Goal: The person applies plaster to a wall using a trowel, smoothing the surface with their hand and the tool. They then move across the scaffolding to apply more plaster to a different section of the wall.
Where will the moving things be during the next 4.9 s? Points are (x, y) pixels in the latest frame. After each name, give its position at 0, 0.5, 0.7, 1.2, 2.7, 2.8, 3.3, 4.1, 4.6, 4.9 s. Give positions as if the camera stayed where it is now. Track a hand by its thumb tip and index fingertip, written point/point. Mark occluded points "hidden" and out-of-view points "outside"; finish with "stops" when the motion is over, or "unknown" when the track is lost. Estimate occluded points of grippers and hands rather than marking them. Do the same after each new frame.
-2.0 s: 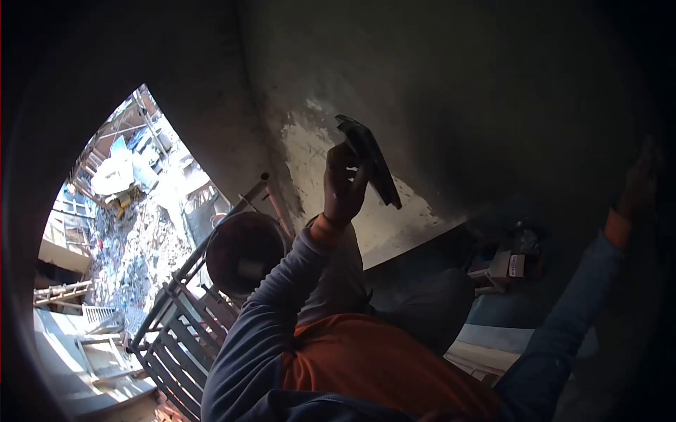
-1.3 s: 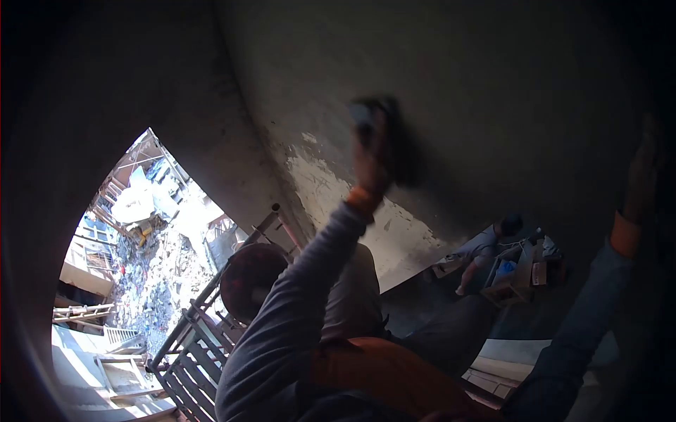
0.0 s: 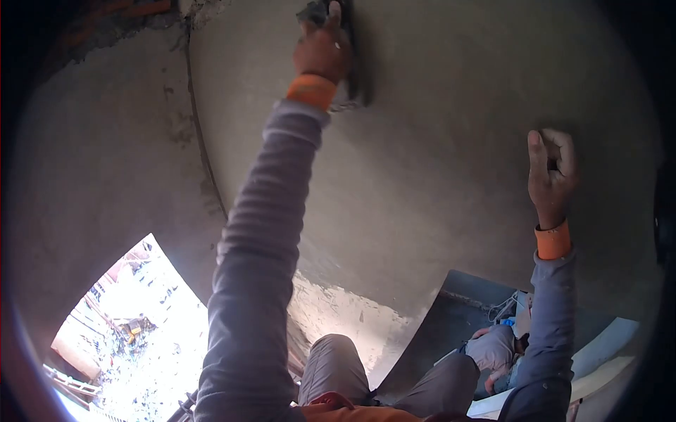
dark rectangular plastering trowel: (340, 47) (367, 56) (385, 82) (404, 70) outside outside (399, 35) (470, 186) (411, 32) (413, 41)
left hand: (340, 43)/(342, 7) (368, 46)/(371, 13) (381, 88)/(405, 56) (398, 71)/(428, 37) outside outside (392, 27)/outside (475, 197)/(485, 157) (394, 153)/(358, 119) (385, 159)/(352, 128)

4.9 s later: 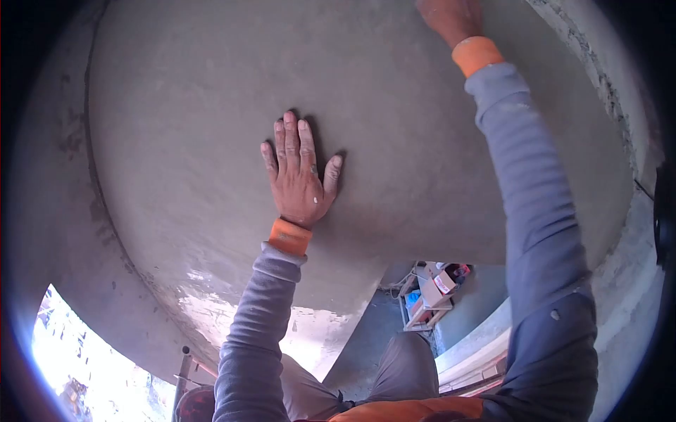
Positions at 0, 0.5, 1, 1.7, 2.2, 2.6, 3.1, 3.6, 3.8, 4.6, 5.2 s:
dark rectangular plastering trowel: (391, 39) (386, 53) (433, 26) (358, 56) hidden hidden hidden (369, 73) (399, 148) (532, 161) (523, 200)
left hand: (336, 157)/(300, 122) (339, 155)/(300, 118) (333, 158)/(295, 123) (332, 237)/(292, 206) (339, 285)/(298, 256) (323, 304)/(280, 275) (272, 303)/(221, 275) (259, 289)/(188, 260) (235, 288)/(169, 260) (430, 190)/(420, 138) (426, 152)/(430, 105)
right hand: outside (401, 44)/(424, 29) (435, 23)/(456, 4) (358, 68)/(377, 44) outside outside (395, 13)/(408, 6) (374, 106)/(392, 93) (419, 140)/(434, 126) (531, 156)/(544, 158) (520, 200)/(532, 204)

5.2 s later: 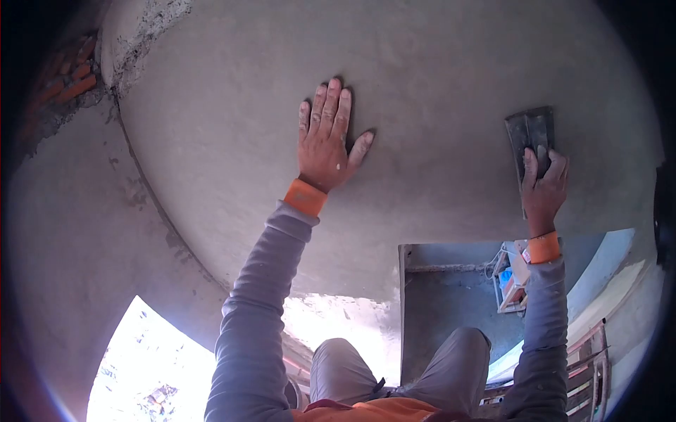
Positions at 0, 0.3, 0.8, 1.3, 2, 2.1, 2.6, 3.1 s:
dark rectangular plastering trowel: (532, 150) (526, 158) (527, 163) (530, 162) outside outside outside (502, 213)
left hand: (370, 135)/(346, 91) (438, 202)/(438, 160) (367, 97)/(348, 51) (497, 11)/outside (294, 51)/(274, 19) (286, 55)/(261, 25) (261, 95)/(236, 68) (369, 110)/(348, 65)
right hand: (528, 151)/(548, 153) (522, 161)/(542, 160) (521, 169)/(540, 168) (523, 171)/(544, 170) outside outside outside (494, 225)/(515, 191)

